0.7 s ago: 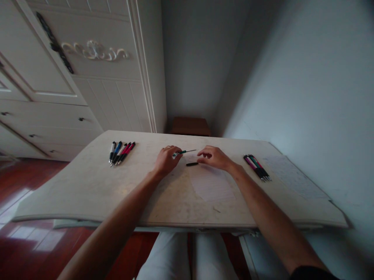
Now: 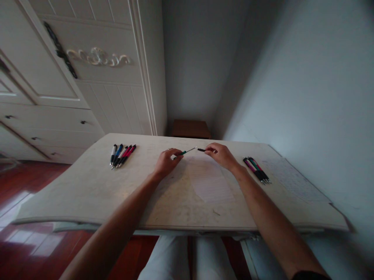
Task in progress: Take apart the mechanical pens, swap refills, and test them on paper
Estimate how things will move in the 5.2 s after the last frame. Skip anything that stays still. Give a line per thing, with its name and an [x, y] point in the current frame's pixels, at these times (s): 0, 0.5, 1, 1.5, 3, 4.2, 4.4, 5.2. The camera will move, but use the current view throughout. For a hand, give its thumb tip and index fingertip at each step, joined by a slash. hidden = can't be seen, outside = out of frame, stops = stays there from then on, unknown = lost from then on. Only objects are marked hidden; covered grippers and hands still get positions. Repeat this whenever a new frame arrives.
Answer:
black pen grip section: [203, 150] [204, 150] [203, 151] [203, 153] [194, 156] [193, 157] [195, 155] [197, 154]
right hand: [204, 152]/[204, 153] [206, 151]/[206, 151] [206, 153]/[206, 153] [205, 153]/[205, 153] [195, 158]/[192, 157] [194, 154]/[193, 161] [196, 152]/[194, 158] [199, 152]/[196, 156]

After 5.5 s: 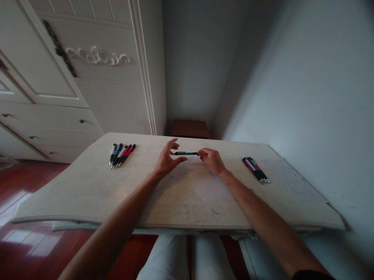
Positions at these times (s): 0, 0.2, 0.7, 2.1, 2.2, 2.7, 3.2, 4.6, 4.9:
left hand: [185, 156]/[179, 142] [179, 148]/[179, 157] [181, 149]/[180, 152] [181, 153]/[180, 151] [183, 154]/[180, 149] [183, 152]/[181, 153] [185, 154]/[181, 149] [183, 153]/[180, 153] [183, 154]/[180, 154]
right hand: [200, 152]/[197, 156] [200, 151]/[197, 155] [201, 151]/[198, 154] [198, 150]/[197, 152] [199, 150]/[197, 153] [197, 152]/[197, 153] [196, 153]/[197, 154] [217, 138]/[214, 137] [215, 153]/[214, 151]

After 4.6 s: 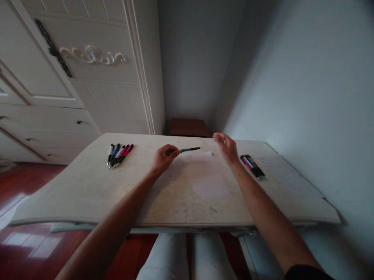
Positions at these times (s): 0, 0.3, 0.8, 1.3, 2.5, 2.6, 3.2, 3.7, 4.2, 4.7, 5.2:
green click pen: [185, 150] [184, 153] [184, 151] [185, 153] [189, 149] [189, 148] [188, 149] [189, 147] [188, 148] [178, 147] [163, 158]
black pen grip section: [195, 149] [194, 152] [193, 151] [194, 152] [199, 148] [198, 148] [199, 148] [200, 147] [197, 149] [186, 150] [169, 167]
small silver pen tip: [212, 154] [212, 153] [204, 150] [200, 152] hidden hidden hidden hidden hidden [193, 152] [172, 173]
left hand: [181, 152]/[178, 152] [180, 153]/[178, 153] [179, 152]/[177, 152] [180, 153]/[177, 153] [184, 154]/[180, 147] [183, 152]/[179, 145] [179, 147]/[179, 155] [184, 153]/[182, 152] [180, 147]/[180, 147] [165, 138]/[171, 143] [160, 143]/[161, 145]
right hand: [215, 137]/[212, 135] [213, 151]/[212, 149] [205, 150]/[205, 149] [200, 155]/[199, 153] [203, 145]/[202, 151] [203, 144]/[202, 151] [203, 145]/[203, 151] [205, 144]/[204, 150] [201, 147]/[201, 154] [217, 135]/[206, 145] [211, 137]/[201, 149]

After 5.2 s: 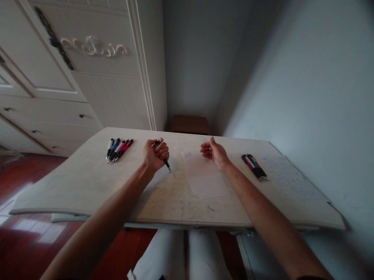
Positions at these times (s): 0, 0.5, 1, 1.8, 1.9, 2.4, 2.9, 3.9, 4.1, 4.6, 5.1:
green click pen: [162, 154] [165, 153] [170, 151] [182, 156] [182, 158] [189, 155] [193, 145] [217, 154] stops
black pen grip section: [167, 163] [171, 163] [177, 161] [189, 167] [189, 168] [195, 166] [197, 155] [206, 155] [205, 158] stops
small silver pen tip: [171, 170] [174, 169] [181, 167] [192, 175] [193, 175] [199, 173] [201, 162] [199, 156] [198, 160] stops
left hand: [159, 139]/[160, 141] [161, 137]/[162, 141] [165, 138]/[167, 140] [178, 143]/[183, 143] [178, 143]/[184, 144] [186, 140]/[191, 140] [186, 129]/[195, 132] [188, 155]/[190, 153] stops
right hand: [212, 135]/[202, 147] [211, 136]/[200, 148] [217, 132]/[203, 144] [215, 133]/[201, 146] [215, 134]/[201, 146] [212, 135]/[197, 148] [207, 141]/[200, 146] [203, 155]/[201, 156] [201, 156]/[201, 160] stops

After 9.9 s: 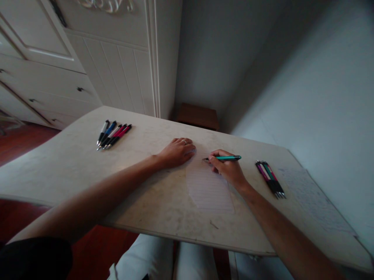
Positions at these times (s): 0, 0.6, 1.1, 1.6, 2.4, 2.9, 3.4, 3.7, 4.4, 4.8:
black pen grip section: [210, 159] [209, 159] [210, 157] [210, 158] [214, 156] [217, 153] [208, 157] [214, 153] [208, 157] [209, 156]
small silver pen tip: [204, 159] [202, 159] [204, 157] [204, 158] [207, 156] [209, 153] [201, 156] [207, 153] [202, 157] [203, 155]
right hand: [209, 157]/[209, 160] [207, 158]/[207, 161] [209, 156]/[208, 159] [209, 156]/[208, 159] [213, 154]/[212, 157] [216, 151]/[215, 155] [207, 157]/[205, 157] [212, 152]/[212, 154] [207, 156]/[205, 157] [208, 155]/[206, 156]

